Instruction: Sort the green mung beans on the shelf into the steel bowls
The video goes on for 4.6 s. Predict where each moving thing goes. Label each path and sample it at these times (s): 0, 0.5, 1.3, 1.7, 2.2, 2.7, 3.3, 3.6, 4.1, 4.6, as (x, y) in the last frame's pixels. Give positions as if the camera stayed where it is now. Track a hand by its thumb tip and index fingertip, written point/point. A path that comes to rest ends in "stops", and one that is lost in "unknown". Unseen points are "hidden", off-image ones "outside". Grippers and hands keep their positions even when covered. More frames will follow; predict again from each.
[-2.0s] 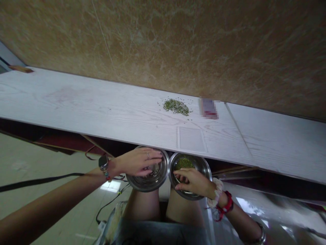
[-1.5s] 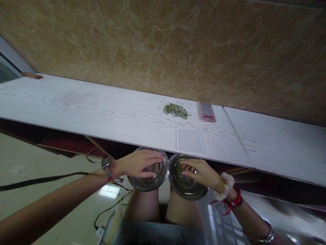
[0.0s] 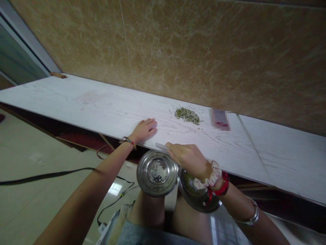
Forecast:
translucent plastic scraper card: (166, 148) (194, 131) (210, 128) (208, 131) (209, 132) (210, 133) (212, 135) (213, 134) (211, 135) (208, 134)
left hand: (155, 129)/(156, 124) (155, 128)/(156, 125) (175, 127)/(176, 123) (176, 131)/(178, 127) stops
right hand: (168, 150)/(165, 151) (200, 131)/(194, 127) (215, 128)/(210, 126) (214, 131)/(209, 129) (214, 132)/(210, 130) (216, 133)/(211, 132) (221, 135)/(215, 133) (220, 135)/(215, 133) (218, 135)/(213, 134) (215, 135)/(211, 132)

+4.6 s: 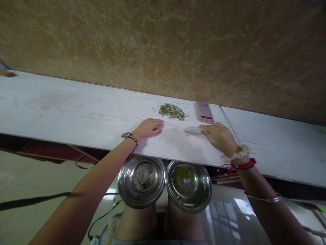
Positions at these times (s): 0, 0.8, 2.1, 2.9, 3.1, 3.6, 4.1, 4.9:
translucent plastic scraper card: (194, 131) (191, 133) (195, 144) (198, 136) (196, 124) (195, 120) (195, 118) (194, 121)
right hand: (200, 131)/(196, 129) (198, 132)/(193, 131) (203, 143)/(197, 142) (206, 136)/(200, 133) (203, 124)/(199, 123) (201, 121)/(198, 119) stops

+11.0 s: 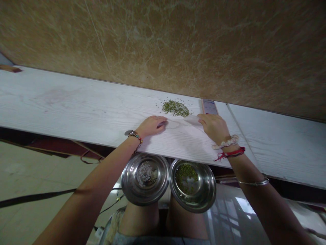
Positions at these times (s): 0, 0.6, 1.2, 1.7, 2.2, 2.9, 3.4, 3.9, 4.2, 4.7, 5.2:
translucent plastic scraper card: (193, 120) (194, 120) (192, 120) (195, 123) (192, 129) (185, 128) (186, 137) (202, 130) (205, 126) (203, 126) (192, 135)
left hand: (164, 126)/(167, 123) (164, 126)/(167, 123) (164, 126)/(167, 123) (164, 126)/(166, 123) (163, 127)/(167, 122) (163, 126)/(165, 121) (157, 120)/(159, 119) (156, 121)/(159, 120) (156, 122)/(160, 119) (155, 123)/(159, 119) (137, 122)/(141, 117)
right hand: (199, 120)/(195, 118) (201, 120)/(196, 118) (199, 120)/(195, 117) (203, 122)/(197, 120) (200, 129)/(195, 128) (190, 131)/(187, 129) (192, 132)/(185, 132) (209, 130)/(204, 126) (212, 128)/(209, 124) (210, 128)/(208, 124) (194, 125)/(192, 123)

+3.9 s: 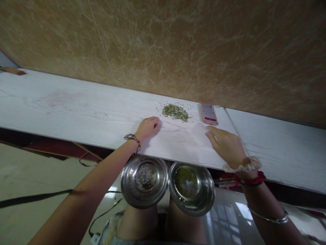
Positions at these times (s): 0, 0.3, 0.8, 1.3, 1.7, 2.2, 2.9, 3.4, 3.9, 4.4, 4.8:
translucent plastic scraper card: (201, 133) (203, 129) (202, 130) (191, 138) (170, 137) (154, 153) (199, 128) (201, 128) (186, 113) (183, 122) (184, 132)
left hand: (156, 124)/(159, 123) (156, 125)/(160, 123) (155, 126)/(159, 123) (137, 125)/(142, 120) (136, 125)/(141, 121) (136, 125)/(140, 120) (140, 121)/(141, 121) (149, 121)/(150, 117) (153, 121)/(154, 117) stops
right hand: (207, 133)/(203, 129) (210, 132)/(207, 127) (209, 132)/(207, 128) (193, 128)/(192, 126) (173, 131)/(170, 130) (154, 145)/(150, 142) (203, 124)/(201, 123) (206, 128)/(203, 126) (192, 114)/(187, 112) (189, 125)/(183, 125) (192, 138)/(183, 137)

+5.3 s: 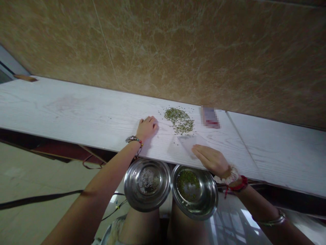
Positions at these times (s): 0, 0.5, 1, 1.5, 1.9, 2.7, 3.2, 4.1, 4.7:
translucent plastic scraper card: (189, 144) (202, 145) (191, 138) (187, 138) (186, 139) (185, 141) (184, 141) (191, 140) (195, 143)
right hand: (201, 155)/(188, 152) (211, 147)/(201, 143) (200, 140)/(191, 136) (196, 139)/(188, 137) (197, 140)/(188, 137) (194, 142)/(186, 140) (193, 142)/(186, 140) (200, 141)/(194, 138) (203, 144)/(198, 142)

